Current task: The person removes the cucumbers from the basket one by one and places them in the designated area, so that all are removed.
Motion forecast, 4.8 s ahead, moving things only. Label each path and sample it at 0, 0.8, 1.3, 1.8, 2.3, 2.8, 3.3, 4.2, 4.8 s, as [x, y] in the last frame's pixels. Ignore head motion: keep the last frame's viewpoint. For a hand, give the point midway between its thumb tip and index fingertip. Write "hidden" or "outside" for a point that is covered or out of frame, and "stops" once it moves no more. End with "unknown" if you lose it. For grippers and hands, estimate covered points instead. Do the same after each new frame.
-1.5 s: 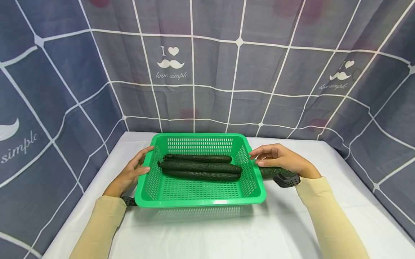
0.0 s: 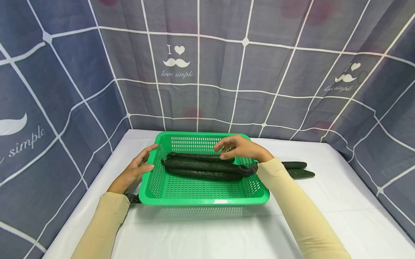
dark green cucumber: [204, 166] [204, 166] [204, 166] [204, 166] [204, 166] [203, 165] [203, 162] [205, 153] [206, 146]
right hand: [216, 155] [205, 157] [205, 164] [206, 169] [205, 169] [205, 166] [206, 161] [210, 153] [212, 146]

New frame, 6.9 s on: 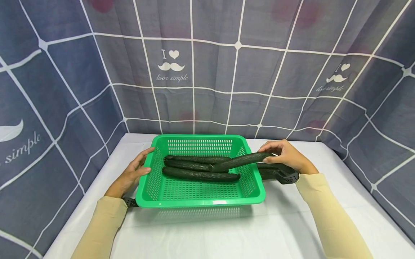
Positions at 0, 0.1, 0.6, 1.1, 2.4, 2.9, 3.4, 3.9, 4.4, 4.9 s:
dark green cucumber: [252, 158] [255, 159] [265, 165] [273, 165] [295, 171] [290, 175] [284, 176] [283, 178] [282, 181] [280, 182]
right hand: [261, 159] [263, 160] [272, 165] [282, 166] [309, 173] [297, 177] [287, 179] [286, 179] [285, 185] [285, 175]

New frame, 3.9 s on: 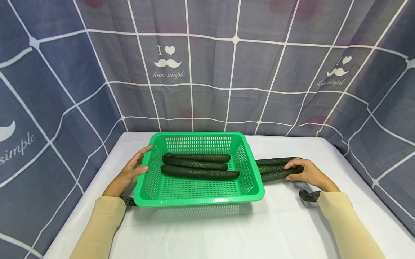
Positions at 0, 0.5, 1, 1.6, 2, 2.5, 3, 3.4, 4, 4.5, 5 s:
right hand: [286, 175] [285, 181] [285, 172] [275, 161] [265, 159] [253, 156] [244, 152] [236, 149] [223, 144] [213, 142] [205, 141]

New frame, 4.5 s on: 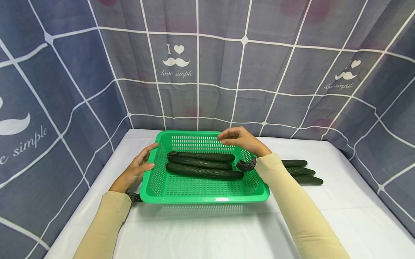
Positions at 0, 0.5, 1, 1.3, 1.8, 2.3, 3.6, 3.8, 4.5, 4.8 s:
dark green cucumber: [202, 156] [202, 156] [202, 156] [202, 156] [202, 156] [201, 156] [202, 156] [202, 153] [204, 148] [203, 147]
right hand: [218, 141] [210, 140] [206, 144] [206, 148] [206, 154] [207, 159] [208, 157] [207, 155] [208, 149] [208, 147]

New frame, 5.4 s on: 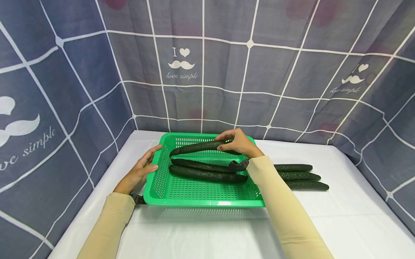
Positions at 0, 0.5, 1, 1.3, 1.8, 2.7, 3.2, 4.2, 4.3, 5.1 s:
dark green cucumber: [207, 145] [213, 142] [223, 142] [230, 143] [243, 151] [267, 165] [281, 173] [302, 180] [304, 180] [313, 184]
right hand: [215, 145] [222, 141] [236, 142] [243, 143] [256, 152] [277, 166] [292, 175] [318, 182] [320, 183] [331, 188]

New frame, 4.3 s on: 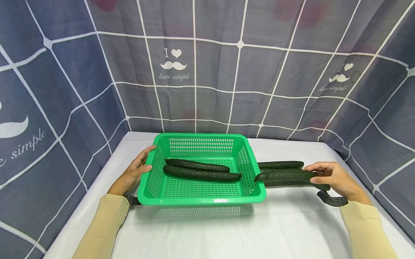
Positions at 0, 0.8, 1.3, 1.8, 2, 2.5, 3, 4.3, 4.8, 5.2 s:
dark green cucumber: [295, 176] [303, 179] [298, 184] [290, 185] [288, 185] [287, 187] [286, 189] [285, 193] stops
right hand: [310, 178] [320, 182] [310, 186] [299, 188] [296, 187] [290, 190] [289, 193] [276, 171] [267, 167] [259, 164]

